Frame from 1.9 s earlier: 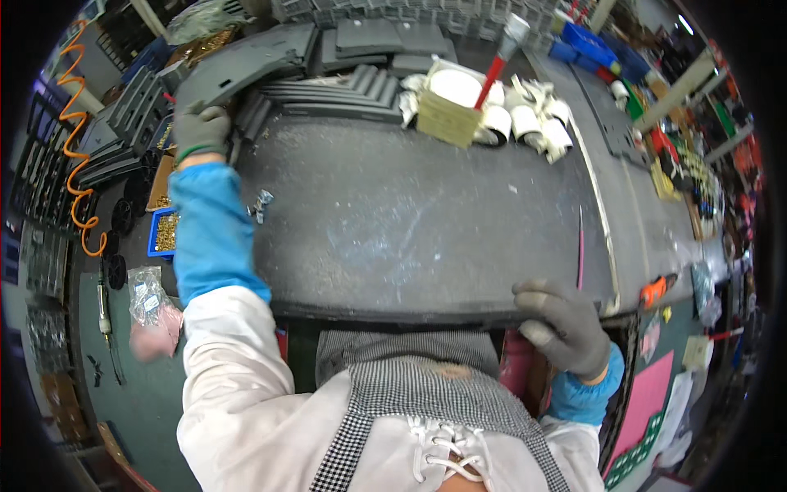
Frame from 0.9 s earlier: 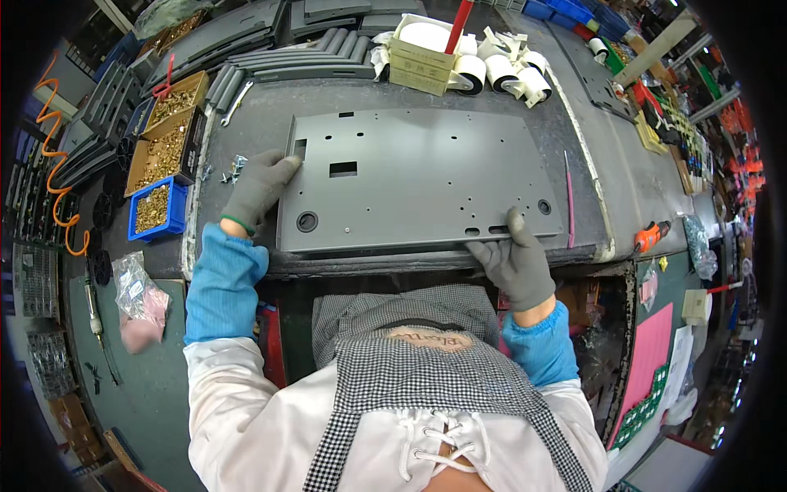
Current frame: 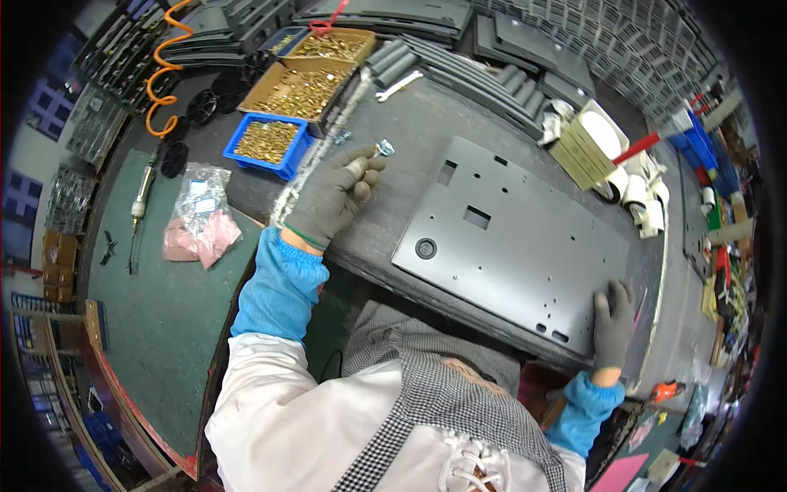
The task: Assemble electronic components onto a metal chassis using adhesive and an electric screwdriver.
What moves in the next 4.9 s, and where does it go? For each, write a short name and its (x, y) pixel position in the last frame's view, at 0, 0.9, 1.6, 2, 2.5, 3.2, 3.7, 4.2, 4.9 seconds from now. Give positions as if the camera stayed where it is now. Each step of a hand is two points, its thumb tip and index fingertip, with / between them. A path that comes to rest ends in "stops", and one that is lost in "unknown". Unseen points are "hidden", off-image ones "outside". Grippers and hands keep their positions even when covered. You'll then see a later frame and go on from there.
red-handled adhesive brush: (639, 145) (639, 145) (639, 145) (698, 159) (652, 131) (635, 236) (593, 274) (614, 288) (613, 277)
left hand: (361, 161)/(372, 151) (287, 87)/(281, 78) (332, 99)/(324, 83) (415, 223)/(411, 198) (415, 227)/(419, 203) (423, 225)/(425, 201) stops
right hand: (603, 299)/(615, 284) (639, 318)/(656, 300) (619, 227)/(641, 188) (679, 168)/(691, 141) (615, 124)/(621, 136) (627, 244)/(638, 225) (532, 273)/(543, 267) (561, 285)/(568, 285) (561, 272)/(563, 272)

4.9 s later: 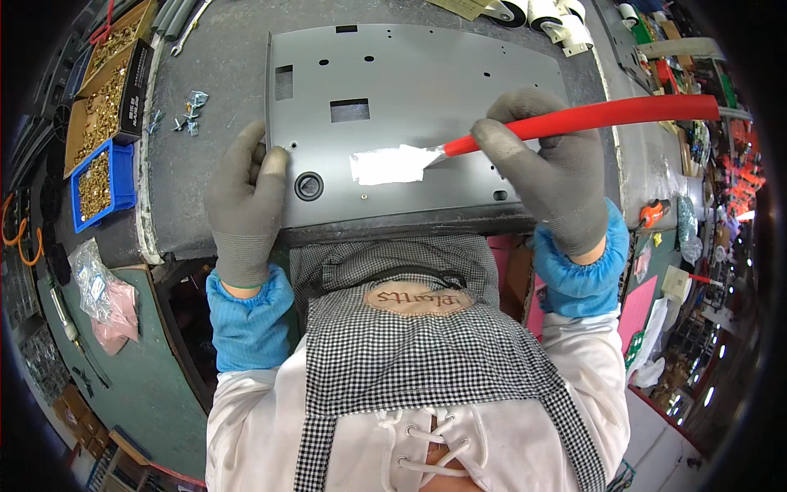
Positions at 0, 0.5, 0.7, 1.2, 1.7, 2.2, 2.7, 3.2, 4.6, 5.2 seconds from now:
red-handled adhesive brush: (572, 119) (534, 83) (559, 91) (539, 127) (551, 120) (569, 93) (690, 130) outside outside outside
pink rectangular pad: hidden hidden hidden hidden hidden hidden hidden hidden (639, 260) (629, 229)
left hand: (276, 156)/(263, 127) (278, 154)/(264, 127) (279, 153)/(264, 126) (282, 152)/(268, 125) (276, 153)/(263, 128) (279, 148)/(268, 124) (273, 164)/(257, 137) (266, 164)/(258, 136) (287, 153)/(254, 121) (453, 169)/(450, 107)
right hand: (485, 131)/(488, 129) (441, 112)/(447, 114) (492, 101)/(495, 107) (433, 146)/(442, 140) (459, 131)/(458, 119) (507, 103)/(507, 107) (643, 104)/(635, 73) outside (634, 270)/(635, 268) (642, 255)/(636, 241)

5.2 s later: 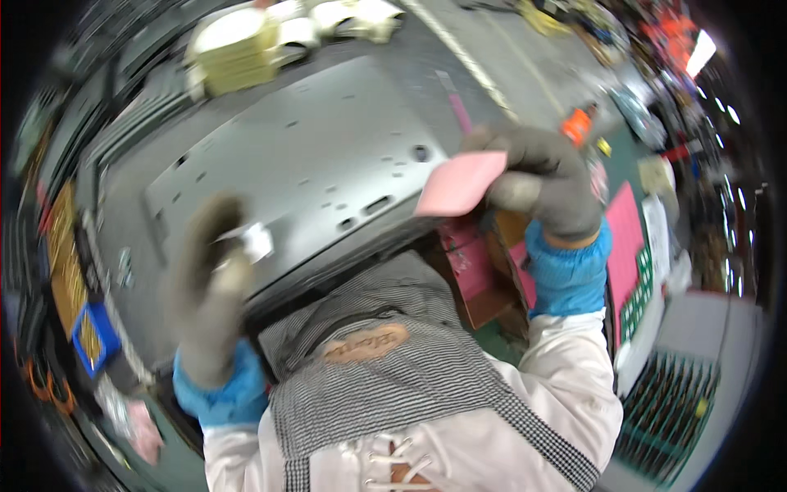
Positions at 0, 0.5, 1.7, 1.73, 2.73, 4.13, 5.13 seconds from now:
pink rectangular pad: (460, 183) (218, 250) (247, 250) stops
purple-handled pick tool: (459, 108) (459, 108) (459, 108) (459, 108) (473, 130) (231, 192) (467, 137)
left hand: (237, 253)/(223, 203) (192, 266)/(180, 238) (276, 292)/(242, 254) (275, 294)/(241, 254) (273, 297)/(231, 255) (270, 298)/(224, 273) (242, 291)/(201, 262)
right hand: (502, 199)/(481, 189) (250, 244)/(252, 230) (364, 190)/(384, 186) (380, 181)/(398, 176) (476, 113)/(461, 106) (236, 248)/(225, 242) (459, 117)/(449, 107)

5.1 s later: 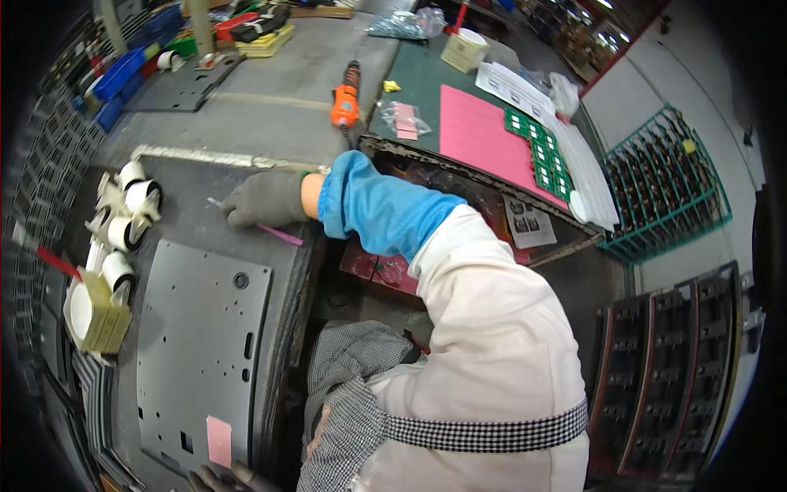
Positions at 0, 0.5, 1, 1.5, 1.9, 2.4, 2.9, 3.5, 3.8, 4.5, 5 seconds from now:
small circuit board: (547, 180) (547, 180) (543, 171) (426, 206) (276, 333) (179, 430) (215, 453) stops
orange and black electric screwdriver: (346, 97) (346, 97) (346, 97) (346, 97) (346, 97) (346, 97) (346, 97) (346, 97) (346, 97) (346, 97) (358, 62)
left hand: (233, 464)/(199, 467) (294, 364)/(247, 347) (304, 359)/(272, 344) (329, 354)/(268, 321) (291, 352)/(228, 288) (221, 454)/(148, 438) (257, 467)/(189, 447) (258, 469)/(191, 446) (254, 466)/(192, 440) outside outside
right hand: (245, 217)/(234, 217) (537, 173)/(528, 136) (533, 194)/(525, 156) (477, 189)/(408, 105) (306, 249)/(231, 274) (215, 424)/(153, 400) (252, 446)/(194, 429) (255, 450)/(199, 433) (255, 451)/(196, 423) (365, 72)/(352, 69) (371, 60)/(357, 44)

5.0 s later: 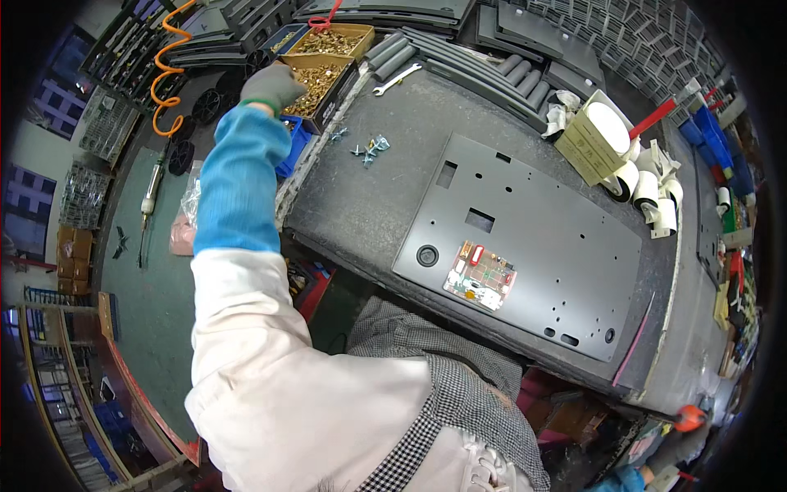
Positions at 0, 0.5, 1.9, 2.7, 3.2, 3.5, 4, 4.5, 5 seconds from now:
orange and black electric screwdriver: (691, 418) (696, 366) (632, 380) (628, 382) (634, 344) (619, 325) (609, 290) (582, 337) (652, 353)
left hand: (299, 100)/(289, 87) (283, 132)/(280, 125) (466, 306)/(455, 284) (487, 329)/(478, 306) (464, 311)/(478, 221) (454, 306)/(500, 230) (462, 301)/(496, 236) (462, 306)/(500, 238) (361, 148)/(363, 136)
right hand: (687, 423)/(701, 412) (705, 383)/(708, 324) (665, 429)/(713, 317) (647, 413)/(701, 327) (638, 338)/(668, 287) (577, 308)/(615, 258) (512, 292)/(530, 229) (554, 343)/(574, 246) (668, 372)/(711, 288)

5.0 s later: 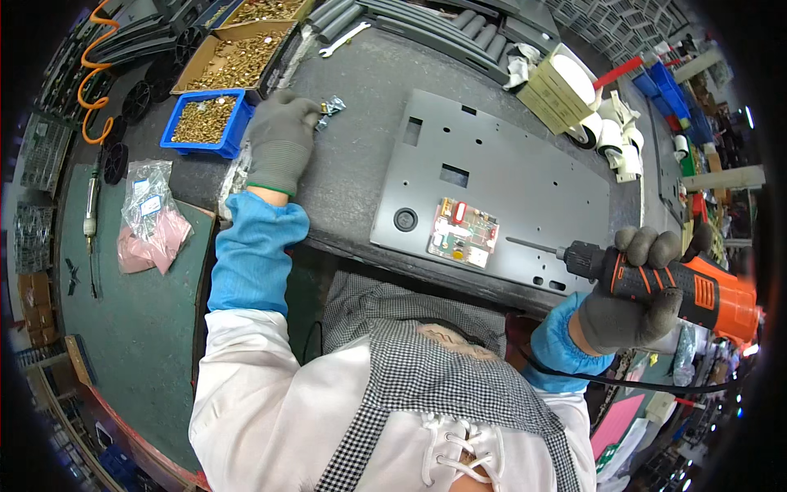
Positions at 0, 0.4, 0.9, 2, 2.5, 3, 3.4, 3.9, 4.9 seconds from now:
orange and black electric screwdriver: (664, 283) (659, 304) (658, 283) (640, 259) (634, 210) (613, 176) (603, 159) (595, 142) (678, 292)
small silver screw: hidden (473, 238) (488, 269) (489, 244) (478, 237) hidden hidden hidden hidden
left hand: (310, 114)/(311, 101) (469, 250)/(479, 236) (476, 279)/(499, 255) (439, 254)/(464, 183) (469, 244)/(479, 204) (467, 231)/(470, 216) (467, 238)/(464, 225) (462, 232)/(458, 218) (322, 114)/(322, 105)
right hand: (676, 299)/(696, 222) (690, 355)/(717, 249) (680, 295)/(685, 223) (611, 243)/(659, 194) (557, 198)/(563, 165) (550, 181)/(552, 150) (527, 171)/(529, 149) (512, 182)/(513, 145) (670, 307)/(700, 234)

